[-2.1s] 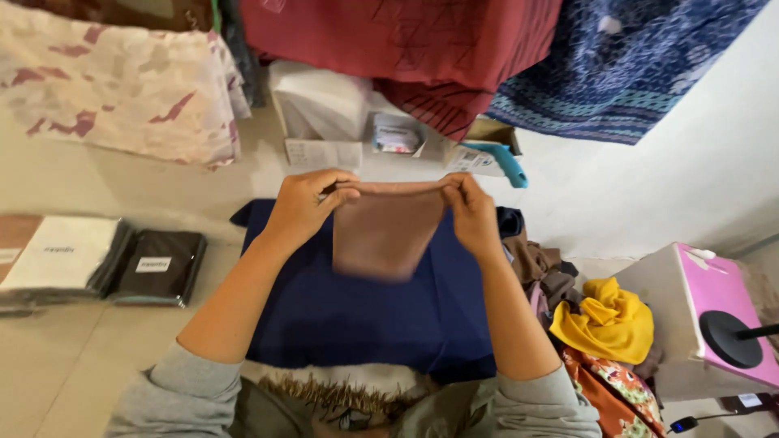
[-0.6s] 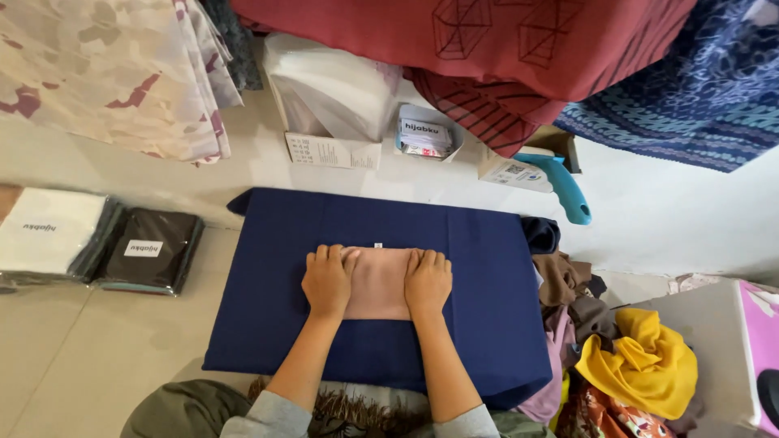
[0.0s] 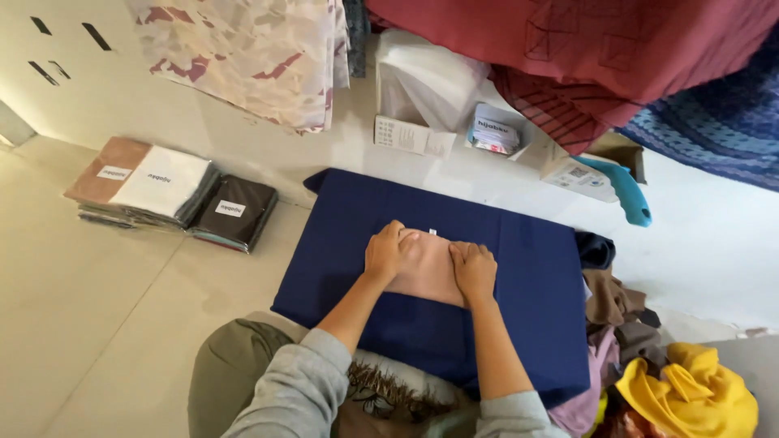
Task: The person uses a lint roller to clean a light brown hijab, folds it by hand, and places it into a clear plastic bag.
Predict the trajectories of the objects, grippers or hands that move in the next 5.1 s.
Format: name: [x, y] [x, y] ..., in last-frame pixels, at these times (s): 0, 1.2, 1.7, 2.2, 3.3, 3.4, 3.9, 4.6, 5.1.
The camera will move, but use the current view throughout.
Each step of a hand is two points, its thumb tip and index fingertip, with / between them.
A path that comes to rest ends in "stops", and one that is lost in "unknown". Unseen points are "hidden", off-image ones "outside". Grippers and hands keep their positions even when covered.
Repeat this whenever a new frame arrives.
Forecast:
light brown hijab: [427, 266] [422, 289] [409, 287] [438, 310] [472, 329] [472, 330] [481, 321] [508, 332] [503, 347]
clear plastic bag: hidden hidden hidden hidden hidden hidden [416, 184] [388, 296] [375, 294]
left hand: [416, 237]/[402, 234] [399, 275]/[387, 278] [398, 274]/[388, 271] [430, 259]/[430, 259] [402, 87]/[398, 86] [404, 82]/[399, 81] [423, 214]/[415, 220] [430, 343]/[424, 325] [420, 294]/[417, 281]
right hand: [449, 247]/[468, 257] [454, 282]/[465, 273] [416, 272]/[419, 254] [437, 303]/[433, 268] [478, 323]/[475, 297] [479, 323]/[476, 297] [489, 316]/[484, 289] [517, 328]/[522, 298] [514, 342]/[513, 312]

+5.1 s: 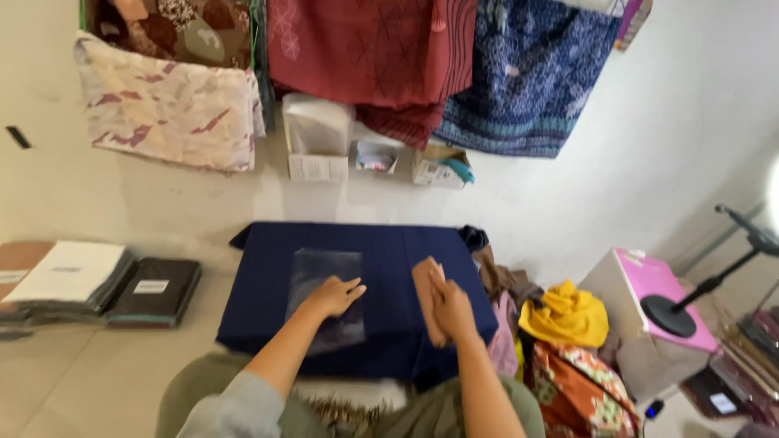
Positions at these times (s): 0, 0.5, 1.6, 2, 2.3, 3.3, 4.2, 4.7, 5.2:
light brown hijab: [430, 301] [413, 275] [391, 296] [389, 304] [387, 306] [387, 282] [389, 290] [384, 284] [384, 286]
clear plastic bag: [326, 299] [334, 281] [333, 261] [342, 263] [353, 252] [362, 265] [356, 264] [352, 260] [349, 261]
left hand: [362, 286]/[358, 284] [340, 285]/[334, 270] [359, 271]/[358, 268] [368, 280]/[370, 275] [370, 275]/[371, 267] [335, 273]/[344, 280] [331, 274]/[319, 277] [325, 277]/[310, 275] [330, 265]/[316, 254]
right hand: [435, 294]/[429, 273] [418, 270]/[411, 252] [396, 292]/[380, 279] [391, 295]/[384, 283] [389, 295]/[384, 276] [391, 297]/[396, 263] [401, 319]/[377, 311] [382, 321]/[382, 296] [358, 328]/[364, 287]

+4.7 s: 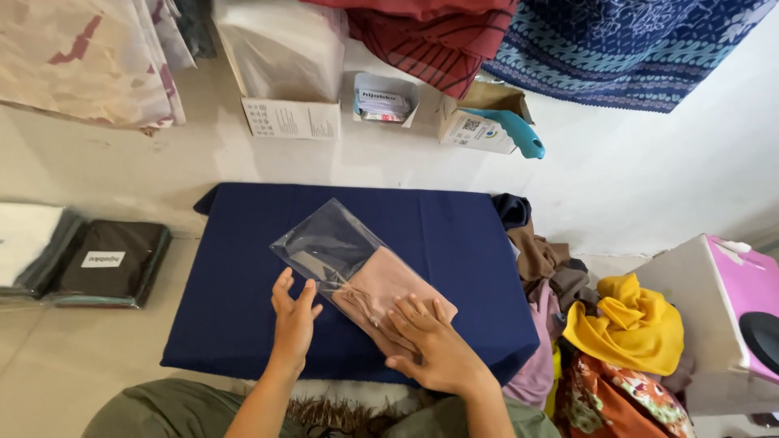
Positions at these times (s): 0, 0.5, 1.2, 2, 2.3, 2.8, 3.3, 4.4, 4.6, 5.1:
light brown hijab: [391, 301] [391, 297] [407, 305] [354, 271] [334, 253] [350, 269] [355, 272] [334, 299] [330, 298] [325, 251]
clear plastic bag: [346, 263] [342, 260] [351, 267] [350, 263] [348, 263] [361, 278] [367, 282] [358, 298] [355, 294] [340, 224]
left hand: [309, 284]/[290, 271] [311, 281]/[292, 260] [405, 327]/[406, 288] [382, 304]/[382, 265] [383, 305]/[386, 267] [343, 271]/[341, 241] [343, 279]/[336, 248] [389, 267]/[389, 253] [381, 262]/[382, 257] [310, 199]/[310, 192]
right hand: [388, 361]/[387, 316] [353, 360]/[363, 297] [421, 365]/[411, 322] [381, 332]/[381, 317] [363, 316]/[365, 299] [378, 332]/[370, 306] [396, 332]/[373, 309] [452, 308]/[446, 294] [451, 317]/[451, 304] [390, 241]/[397, 221]

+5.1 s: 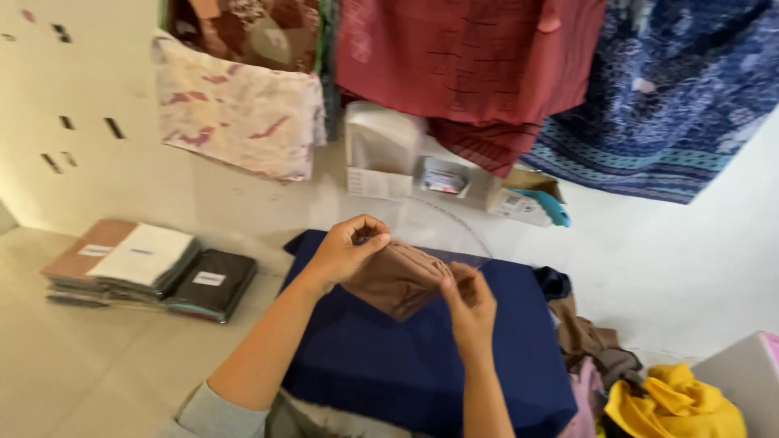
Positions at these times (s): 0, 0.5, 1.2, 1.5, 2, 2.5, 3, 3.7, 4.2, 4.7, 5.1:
light brown hijab: [392, 279] [381, 263] [379, 336] [373, 331] stops
clear plastic bag: [404, 263] [382, 259] [400, 343] [395, 339] stops
white hijabku label card: [446, 178] [446, 178] [446, 178] [446, 178] [438, 175] [450, 205] [486, 315] [436, 339] [427, 336] [417, 335] [413, 340]
left hand: [386, 241]/[386, 237] [361, 278]/[356, 274] [368, 316]/[367, 294] [352, 301]/[350, 285] [336, 291]/[337, 278] [334, 297]/[335, 282] [358, 314]/[362, 297] [367, 319]/[372, 303] [415, 341]/[417, 318] [419, 344]/[422, 322] [387, 327]/[386, 308]
right hand: [441, 283]/[447, 268] [404, 258]/[409, 250] [476, 268]/[473, 261] [461, 192]/[459, 179] [460, 185]/[464, 183] [459, 205]/[464, 204] [494, 327]/[491, 319] [448, 350]/[455, 336] [433, 341]/[440, 334] [425, 345]/[430, 343] [426, 351]/[427, 347]

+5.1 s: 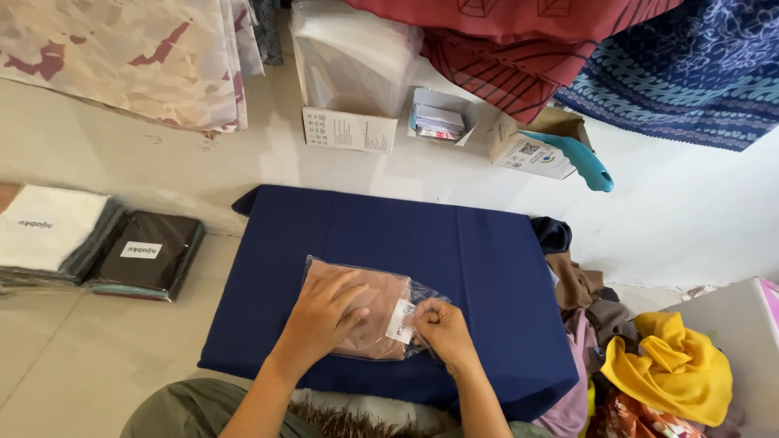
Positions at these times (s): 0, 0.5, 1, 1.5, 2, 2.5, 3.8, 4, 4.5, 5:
light brown hijab: [357, 311] [353, 308] [351, 308] [352, 309] [351, 310] [356, 311] [430, 210] [400, 274] [397, 280] [395, 282]
clear plastic bag: [371, 313] [368, 309] [365, 308] [361, 309] [369, 311] [375, 313] [429, 209] [405, 290] [399, 289] [395, 281]
white hijabku label card: [400, 320] [391, 310] [379, 308] [360, 306] [359, 302] [358, 306] hidden hidden hidden hidden
left hand: [370, 311]/[366, 286] [372, 317]/[367, 286] [374, 317]/[367, 285] [374, 317]/[365, 286] [375, 316]/[367, 281] [377, 322]/[369, 284] [402, 211]/[391, 208] [377, 323]/[372, 313] [365, 341]/[361, 340] [358, 322]/[349, 306]
right hand: [413, 324]/[415, 320] [399, 312]/[402, 306] [402, 320]/[397, 307] [396, 324]/[395, 334] [431, 310]/[414, 309] [450, 337]/[461, 315] [453, 226]/[464, 220] [439, 312]/[434, 310] [449, 339]/[445, 338] [442, 311]/[439, 315]

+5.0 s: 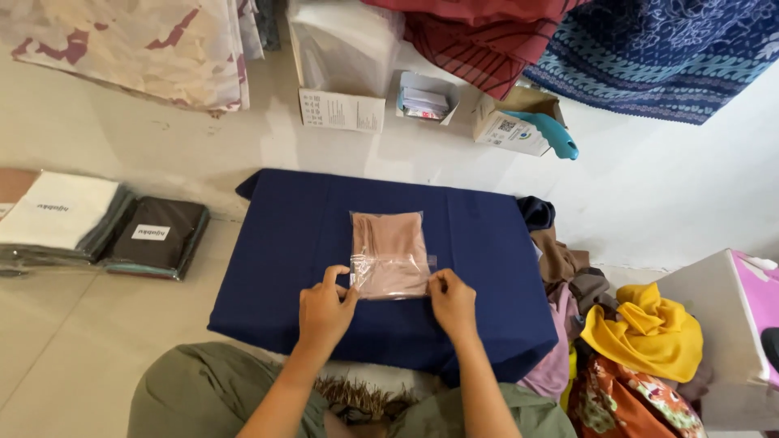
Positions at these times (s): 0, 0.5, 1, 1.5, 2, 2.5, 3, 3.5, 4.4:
left hand: [355, 291]/[348, 276] [361, 283]/[351, 254] [409, 250]/[393, 222] [402, 257]/[400, 224] [400, 258]/[402, 224] [398, 257]/[402, 223] [400, 258]/[402, 226] [397, 256]/[401, 226] [393, 240]/[381, 222]
right hand: [434, 282]/[431, 286] [430, 282]/[433, 289] [426, 279]/[440, 261] [386, 240]/[400, 221] [386, 241]/[401, 223] [386, 241]/[400, 225] [386, 243]/[398, 226] [385, 242]/[398, 226] [393, 242]/[393, 217]

